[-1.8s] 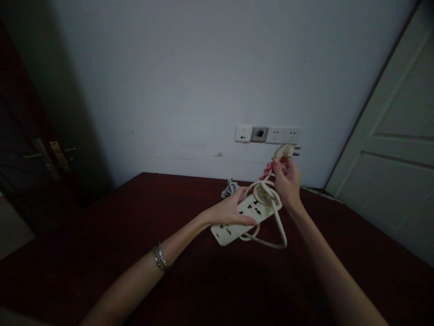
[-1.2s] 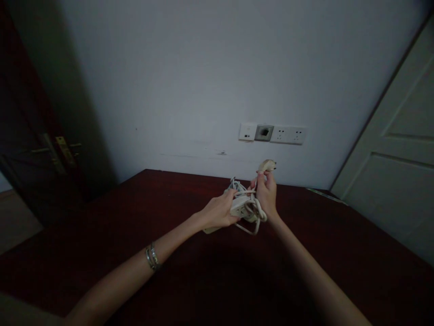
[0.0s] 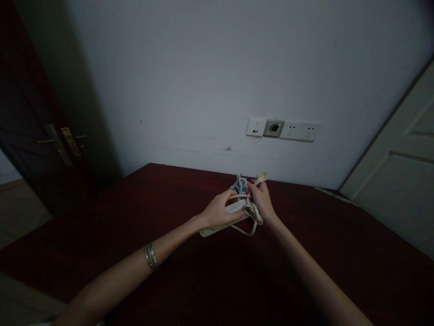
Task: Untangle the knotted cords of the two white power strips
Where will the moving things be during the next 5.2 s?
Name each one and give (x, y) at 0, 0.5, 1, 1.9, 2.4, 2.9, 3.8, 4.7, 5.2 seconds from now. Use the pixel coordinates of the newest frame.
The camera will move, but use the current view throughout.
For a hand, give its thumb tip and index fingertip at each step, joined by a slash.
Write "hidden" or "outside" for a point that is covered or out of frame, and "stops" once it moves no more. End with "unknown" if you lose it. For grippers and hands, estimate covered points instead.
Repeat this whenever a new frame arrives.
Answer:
cream-white power strip with cord: (234, 214) (220, 217) (227, 223) (221, 221) (221, 220) (223, 226) (225, 228) (224, 226) (224, 221)
left hand: (245, 215)/(241, 199) (265, 235)/(243, 190) (250, 217)/(241, 195) (237, 202)/(235, 196) (234, 201)/(234, 198) (228, 211)/(230, 203) (232, 208)/(228, 197) (233, 203)/(233, 201) (245, 220)/(244, 216)
right hand: (247, 182)/(252, 181) (244, 184)/(249, 180) (245, 185)/(250, 179) (237, 196)/(244, 172) (235, 196)/(242, 177) (232, 200)/(240, 171) (233, 196)/(242, 181) (236, 196)/(244, 184) (239, 193)/(248, 183)

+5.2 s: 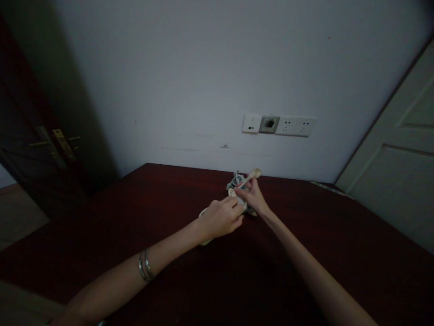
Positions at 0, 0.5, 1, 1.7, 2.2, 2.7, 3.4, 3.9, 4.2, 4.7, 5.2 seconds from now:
cream-white power strip with cord: (222, 217) (222, 219) (218, 223) (222, 186) (212, 185) (239, 220) (243, 207) (233, 191) (227, 188) (230, 199) (252, 221)
left hand: (242, 216)/(241, 212) (224, 188)/(225, 198) (232, 220)/(235, 209) (227, 187)/(220, 176) (219, 176)/(214, 169) (240, 188)/(236, 167) (243, 172)/(240, 171) (235, 166)/(232, 165) (232, 168)/(229, 166) (231, 172)/(229, 167) (245, 197)/(253, 181)
right hand: (235, 189)/(245, 180) (238, 188)/(248, 177) (232, 186)/(242, 167) (236, 177)/(243, 160) (250, 169)/(247, 160) (297, 148)/(291, 149) (260, 167)/(253, 164) (231, 189)/(222, 183) (224, 193)/(216, 188) (289, 150)/(285, 148) (289, 136)/(287, 134)

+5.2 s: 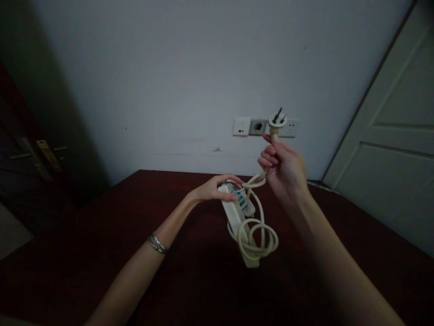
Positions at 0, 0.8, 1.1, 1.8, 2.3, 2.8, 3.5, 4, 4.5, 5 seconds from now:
cream-white power strip with cord: (241, 223) (237, 208) (227, 200) (202, 188) (203, 193) (209, 201) (225, 203) (241, 210) (234, 212) (231, 212)
left hand: (234, 200)/(242, 183) (233, 181)/(234, 176) (225, 175)/(228, 176) (197, 162)/(213, 165) (208, 168)/(209, 164) (214, 171)/(215, 166) (222, 175)/(224, 174) (234, 178)/(233, 178) (235, 178)/(239, 181) (247, 191)/(239, 179)
right hand: (270, 140)/(268, 139) (250, 130)/(253, 124) (253, 129)/(253, 127) (213, 132)/(211, 135) (235, 129)/(233, 133) (251, 144)/(249, 142) (250, 135)/(250, 135) (234, 134)/(238, 131) (242, 143)/(245, 142) (248, 143)/(245, 146)

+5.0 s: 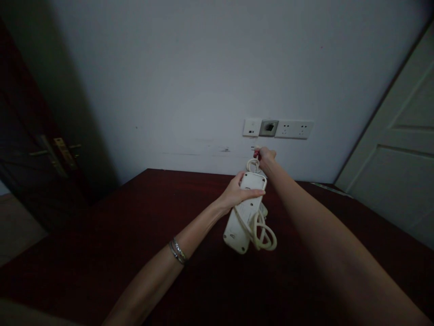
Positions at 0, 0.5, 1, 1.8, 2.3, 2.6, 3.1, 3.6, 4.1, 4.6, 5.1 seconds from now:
cream-white power strip with cord: (245, 213) (245, 213) (218, 188) (215, 184) (220, 184) (222, 182) (218, 179) (220, 183) (225, 183) (219, 189) (211, 193)
left hand: (266, 193)/(255, 181) (264, 193)/(256, 180) (221, 164)/(223, 167) (216, 161)/(205, 159) (214, 164)/(210, 160) (217, 164)/(213, 161) (211, 166)/(207, 164) (212, 169)/(211, 171) (215, 170)/(216, 174) (219, 185)/(218, 187) (211, 188)/(209, 189)
right hand: (261, 143)/(257, 146) (267, 143)/(264, 146) (280, 148)/(279, 147) (235, 182)/(231, 177) (237, 193)/(233, 193) (235, 190)/(229, 189) (225, 192)/(220, 187) (230, 197)/(223, 182) (235, 182)/(233, 183) (226, 191)/(224, 192) (236, 195)/(233, 203)

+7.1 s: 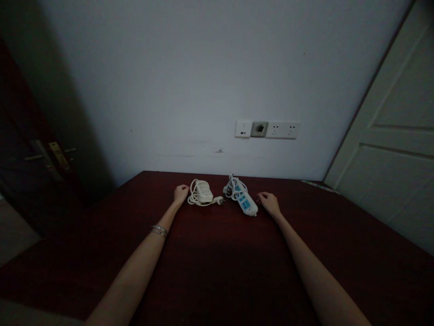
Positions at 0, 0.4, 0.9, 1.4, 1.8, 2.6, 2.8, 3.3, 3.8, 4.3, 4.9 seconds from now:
white power strip with blue sockets: (243, 198) (243, 198) (243, 198) (243, 198) (243, 198) (243, 198) (243, 197) (244, 197) (247, 189) (257, 167) (243, 158)
left hand: (187, 189)/(190, 189) (187, 188)/(191, 189) (188, 190)/(191, 190) (188, 190)/(192, 190) (188, 190)/(191, 190) (188, 190)/(191, 191) (188, 190)/(191, 191) (188, 190)/(191, 191) (188, 189)/(190, 190) (195, 160)/(196, 158) (241, 163)/(231, 152)
right hand: (260, 195)/(256, 197) (259, 195)/(256, 197) (260, 196)/(256, 198) (260, 196)/(256, 198) (259, 196)/(256, 198) (240, 189)/(247, 186) (238, 191)/(245, 187) (240, 190)/(250, 189) (246, 184)/(247, 184) (258, 165)/(251, 165) (248, 174)/(246, 156)

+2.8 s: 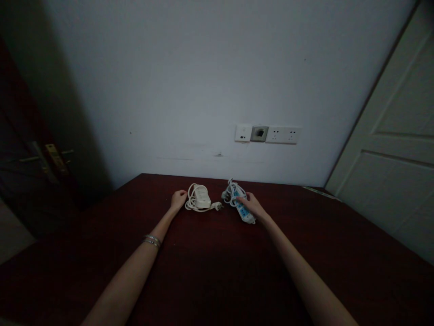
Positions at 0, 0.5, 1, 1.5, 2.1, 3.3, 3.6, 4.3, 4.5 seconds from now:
white power strip with blue sockets: (241, 205) (242, 205) (246, 196) (254, 177) (238, 178) (230, 189) (226, 189) (225, 195) (229, 198)
left hand: (186, 194)/(189, 195) (186, 194)/(189, 195) (185, 194)/(188, 194) (192, 165)/(194, 162) (238, 170)/(229, 158) (240, 180)/(232, 170) (231, 174)/(232, 166) (226, 168)/(228, 173) (227, 170)/(231, 177)
right hand: (237, 197)/(244, 193) (239, 196)/(249, 194) (245, 190)/(246, 190) (257, 171)/(250, 171) (246, 182)/(244, 162) (243, 178)/(239, 170) (245, 174)/(244, 170) (243, 174)/(246, 172) (247, 169)/(252, 170)

